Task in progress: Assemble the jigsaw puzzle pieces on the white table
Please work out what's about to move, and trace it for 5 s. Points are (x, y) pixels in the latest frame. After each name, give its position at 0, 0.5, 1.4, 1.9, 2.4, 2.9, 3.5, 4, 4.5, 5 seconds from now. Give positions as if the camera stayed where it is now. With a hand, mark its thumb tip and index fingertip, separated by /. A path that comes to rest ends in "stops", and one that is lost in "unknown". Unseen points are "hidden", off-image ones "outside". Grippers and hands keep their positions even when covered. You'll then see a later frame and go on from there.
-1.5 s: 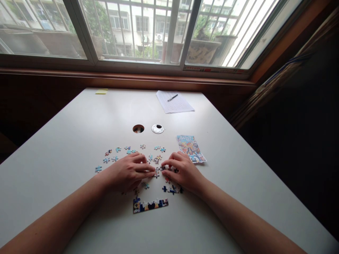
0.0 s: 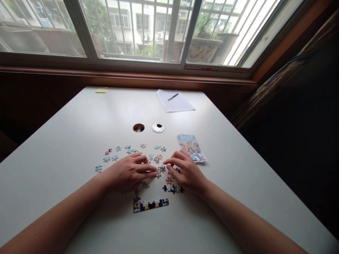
left hand: (146, 176)/(160, 174) (146, 176)/(160, 175) (146, 177)/(160, 175) (146, 176)/(160, 175) (144, 170)/(157, 170) (143, 165)/(149, 165) stops

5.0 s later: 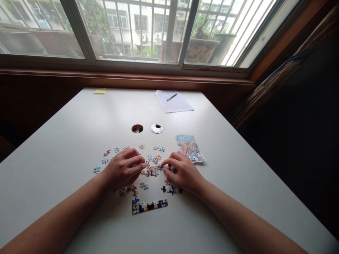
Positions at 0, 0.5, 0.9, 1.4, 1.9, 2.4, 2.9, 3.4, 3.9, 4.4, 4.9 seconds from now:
left hand: (143, 167)/(147, 168) (142, 168)/(148, 168) (143, 168)/(149, 169) (143, 169)/(149, 169) (142, 169)/(149, 169) (142, 169)/(150, 169) (149, 174)/(151, 166) stops

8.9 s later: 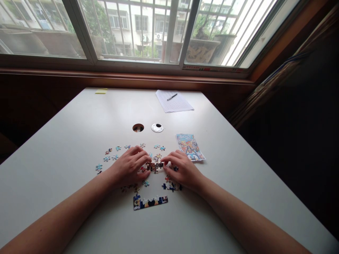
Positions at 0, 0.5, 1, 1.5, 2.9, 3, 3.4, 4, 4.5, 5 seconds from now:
left hand: (149, 170)/(151, 164) (149, 170)/(151, 163) (149, 172)/(151, 164) (150, 172)/(151, 165) (148, 174)/(158, 171) (148, 174)/(158, 171) (149, 174)/(159, 171) (142, 162)/(149, 161) (133, 151)/(135, 155) (132, 152)/(133, 158)

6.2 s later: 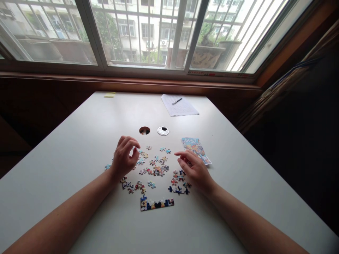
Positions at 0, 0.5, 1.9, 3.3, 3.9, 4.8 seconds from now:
left hand: (135, 149)/(139, 150) (137, 149)/(139, 153) (140, 153)/(145, 157) (150, 170)/(162, 171) (150, 171)/(162, 173) (152, 175)/(163, 175)
right hand: (180, 159)/(175, 156) (180, 159)/(175, 157) (179, 160)/(174, 157) (177, 165)/(167, 158) (184, 159)/(176, 156) (182, 162)/(176, 160)

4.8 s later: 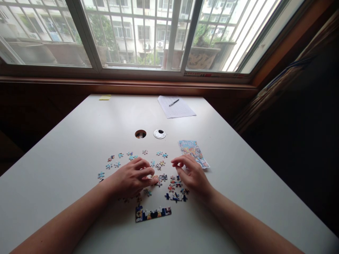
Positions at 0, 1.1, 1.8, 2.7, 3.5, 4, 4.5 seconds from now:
left hand: (148, 181)/(160, 181) (145, 172)/(150, 175) (145, 173)/(147, 176) stops
right hand: (179, 167)/(173, 164) (174, 180)/(170, 181) (173, 190)/(169, 190) (172, 188)/(169, 187) (170, 190)/(168, 188) (170, 190)/(167, 188) (171, 191)/(167, 184)

